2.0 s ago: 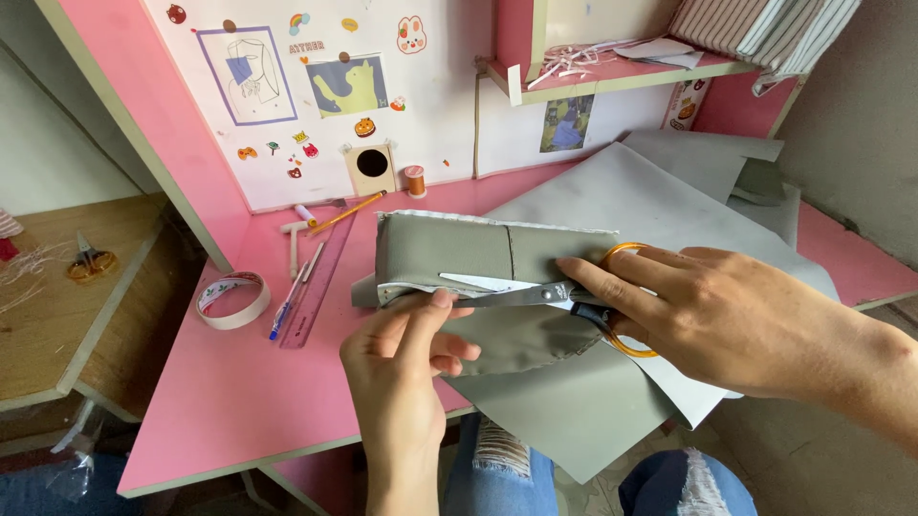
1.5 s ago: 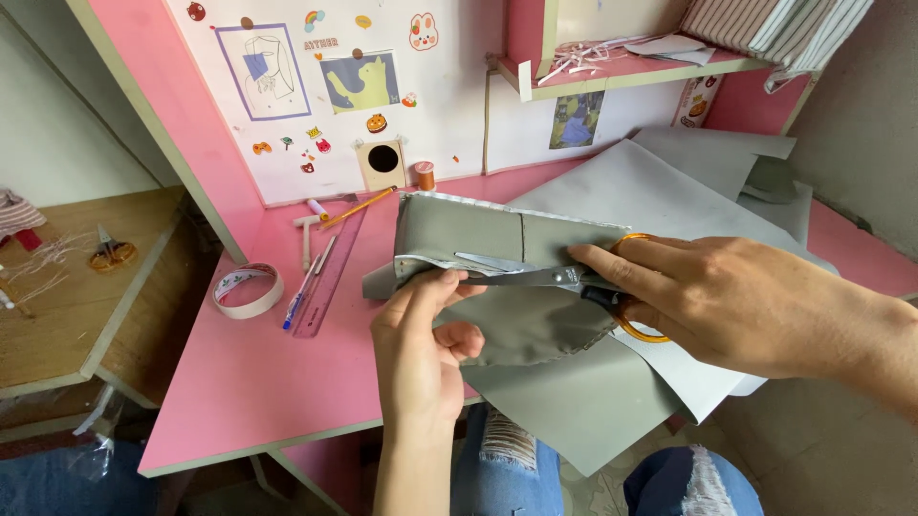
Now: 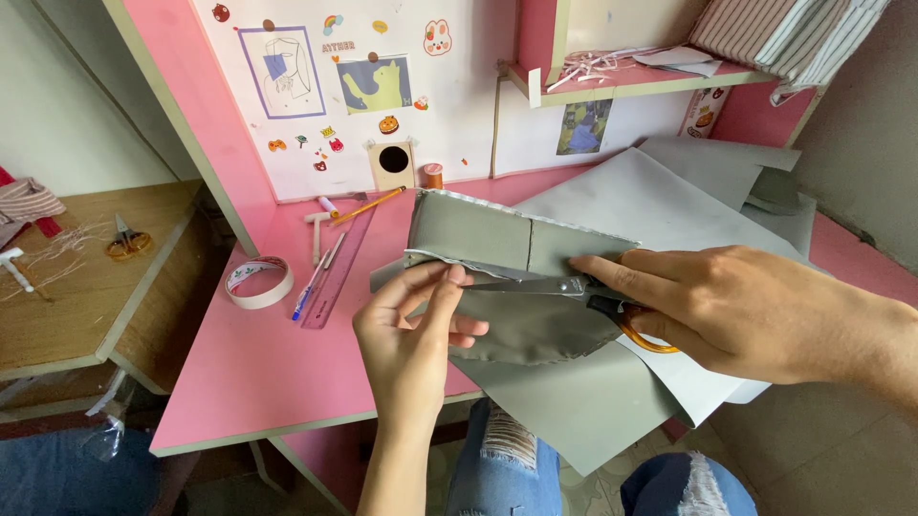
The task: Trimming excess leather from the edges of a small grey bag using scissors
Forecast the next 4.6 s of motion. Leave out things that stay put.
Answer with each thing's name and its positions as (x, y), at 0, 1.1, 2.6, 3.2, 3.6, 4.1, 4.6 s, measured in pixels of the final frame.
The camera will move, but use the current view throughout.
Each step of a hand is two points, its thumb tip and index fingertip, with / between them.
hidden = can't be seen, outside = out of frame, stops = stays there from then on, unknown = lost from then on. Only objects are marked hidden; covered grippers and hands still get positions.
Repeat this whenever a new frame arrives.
small grey leather bag: (514, 272) (513, 277) (466, 161) (472, 170) (472, 167) (477, 160) (485, 175)
large orange-handled scissors: (577, 288) (583, 297) (557, 204) (555, 211) (554, 205) (538, 176) (544, 189)
left hand: (459, 271)/(462, 273) (446, 282)/(457, 282) (508, 179)/(494, 177) (501, 188)/(495, 188) (500, 193)/(497, 198) (485, 185)/(492, 201) (487, 190)/(501, 203)
right hand: (634, 328)/(577, 257) (643, 340)/(600, 269) (511, 231)/(552, 187) (514, 244)/(549, 196) (521, 240)/(545, 187) (524, 219)/(544, 148) (579, 218)/(550, 167)

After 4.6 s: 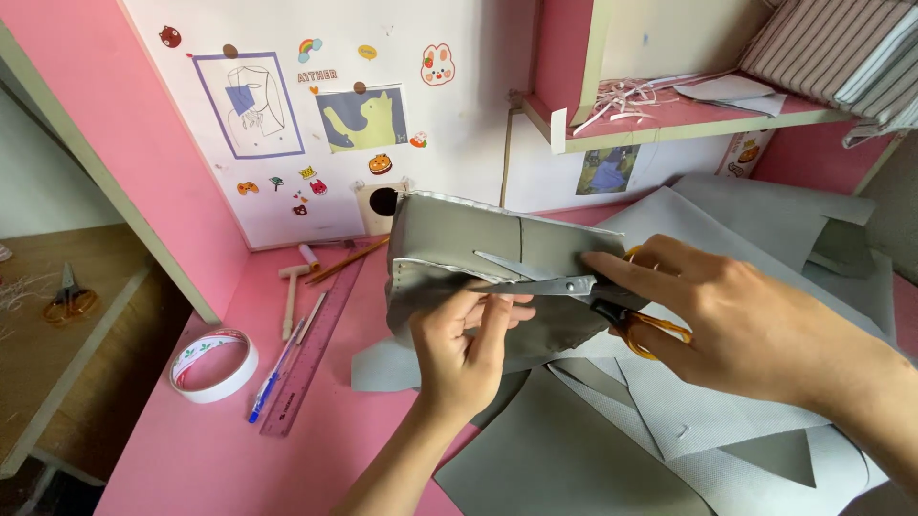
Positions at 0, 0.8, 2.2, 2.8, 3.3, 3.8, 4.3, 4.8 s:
small grey leather bag: (499, 269) (473, 278) (487, 277) (491, 285) (494, 281) (502, 278) (500, 277) (509, 277)
large orange-handled scissors: (581, 287) (561, 285) (565, 285) (535, 248) (541, 242) (545, 243) (553, 228) (607, 297)
left hand: (501, 294)/(520, 307) (490, 298)/(509, 311) (488, 295)/(506, 299) (535, 320)/(540, 347) (531, 309)/(525, 311) (534, 306)/(529, 310) (508, 294)/(511, 311) (506, 293)/(507, 301)
right hand: (633, 331)/(590, 256) (611, 314)/(569, 260) (616, 325)/(565, 252) (540, 304)/(536, 246) (540, 299)/(529, 256) (547, 301)/(535, 255) (554, 299)/(541, 226) (650, 333)/(625, 273)

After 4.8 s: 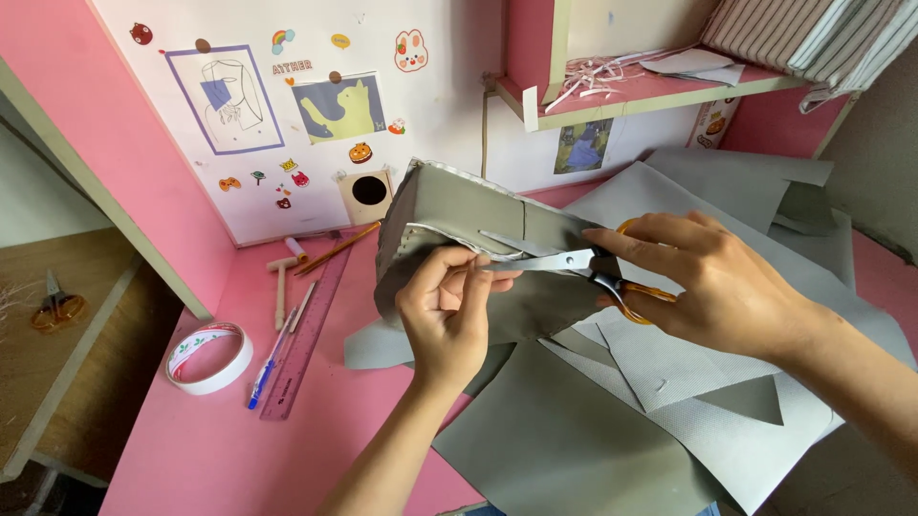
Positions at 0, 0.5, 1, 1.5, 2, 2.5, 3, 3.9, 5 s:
small grey leather bag: (485, 247) (480, 242) (480, 246) (476, 246) (476, 250) (480, 250) (516, 259) (489, 252) (500, 249)
large orange-handled scissors: (578, 261) (549, 260) (545, 258) (540, 253) (536, 253) (537, 254) (583, 213) (520, 220) (539, 220)
left hand: (482, 261)/(484, 269) (484, 265)/(486, 262) (479, 262)/(487, 259) (474, 259)/(481, 265) (476, 261)/(484, 253) (474, 261)/(481, 272) (522, 280)/(519, 297) (491, 261)/(487, 298) (517, 274)/(524, 275)
right hand: (619, 292)/(592, 236) (582, 298)/(558, 232) (578, 281)/(552, 230) (586, 268)/(553, 227) (577, 271)/(546, 224) (581, 280)/(548, 227) (576, 283)/(579, 202) (524, 269)/(518, 221) (530, 277)/(525, 217)

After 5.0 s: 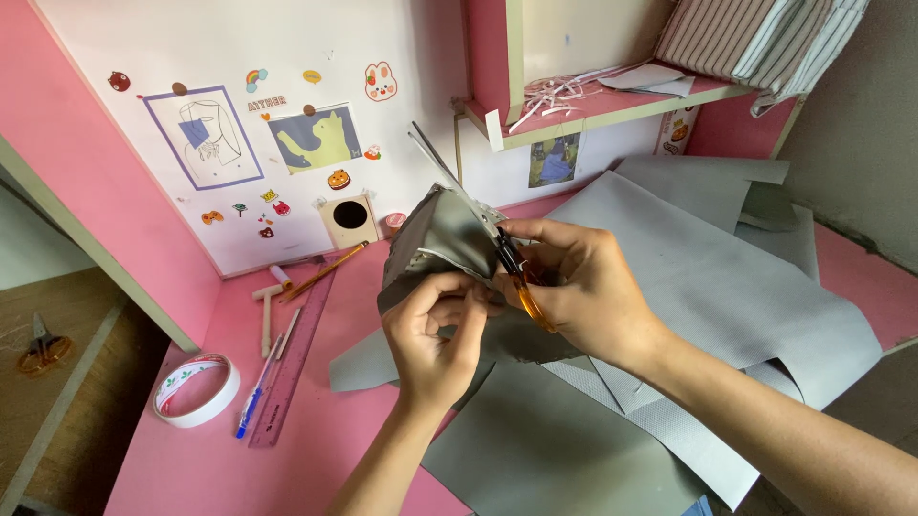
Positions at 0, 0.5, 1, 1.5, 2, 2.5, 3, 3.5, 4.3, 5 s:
small grey leather bag: (462, 265) (463, 267) (464, 265) (480, 270) (485, 269) (477, 272) (477, 270) (478, 265) (462, 267) (456, 269)
large orange-handled scissors: (496, 236) (496, 236) (499, 237) (591, 280) (585, 300) (575, 300) (574, 295) (570, 291) (526, 282) (518, 274)
left hand: (479, 288)/(486, 288) (480, 287)/(486, 287) (479, 287)/(485, 292) (477, 281)/(477, 292) (476, 280)/(477, 287) (476, 287)/(478, 295) (473, 283)/(474, 294) (472, 280)/(475, 284) (465, 283)/(467, 288) (457, 281)/(458, 291)
right hand: (491, 290)/(484, 234) (491, 285)/(475, 237) (489, 284)/(477, 237) (632, 302)/(603, 271) (647, 305)/(607, 288) (619, 302)/(597, 282) (626, 304)/(593, 283) (632, 305)/(588, 282) (578, 313)/(533, 254) (558, 304)/(517, 248)

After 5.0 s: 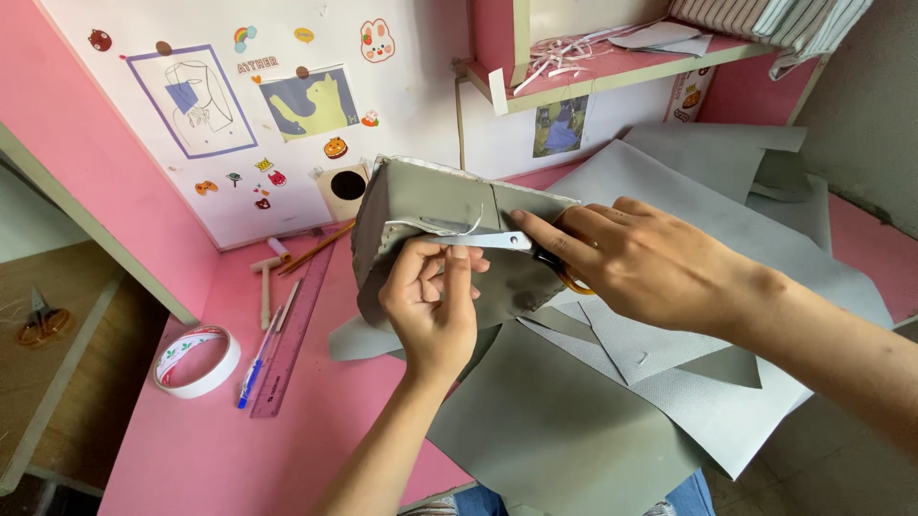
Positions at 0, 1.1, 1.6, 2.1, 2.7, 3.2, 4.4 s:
left hand: (460, 249)/(460, 260) (445, 244)/(456, 260) (457, 247)/(470, 255) (440, 241)/(453, 252) (436, 239)/(446, 251) (439, 241)/(447, 257) (453, 246)/(463, 260)
right hand: (565, 273)/(523, 214) (565, 278)/(514, 210) (585, 242)/(534, 206) (577, 255)/(530, 209) (587, 251)/(526, 217) (574, 265)/(522, 218) (591, 264)/(540, 229)

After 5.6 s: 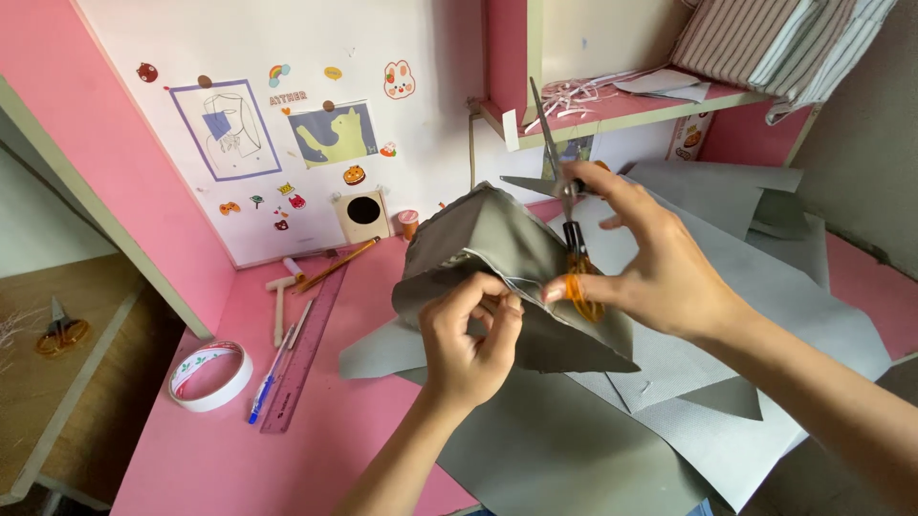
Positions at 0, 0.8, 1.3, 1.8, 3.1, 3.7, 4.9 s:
small grey leather bag: (499, 275) (517, 274) (527, 236) (480, 276) (510, 271) stops
large orange-handled scissors: (568, 208) (573, 226) (604, 227) (621, 259) (651, 275) (636, 282) (607, 267)
left hand: (510, 296)/(511, 314) (507, 284)/(513, 289) (516, 259)/(515, 273) (535, 285)/(536, 294) (564, 294)/(563, 301) (566, 267)/(556, 278) (551, 247)/(552, 240)
right hand: (550, 299)/(566, 164) (534, 279)/(546, 218) (552, 264)/(588, 219) (563, 271)/(589, 245) (584, 292)/(620, 277) (567, 294)/(605, 280) (544, 283)/(581, 248)

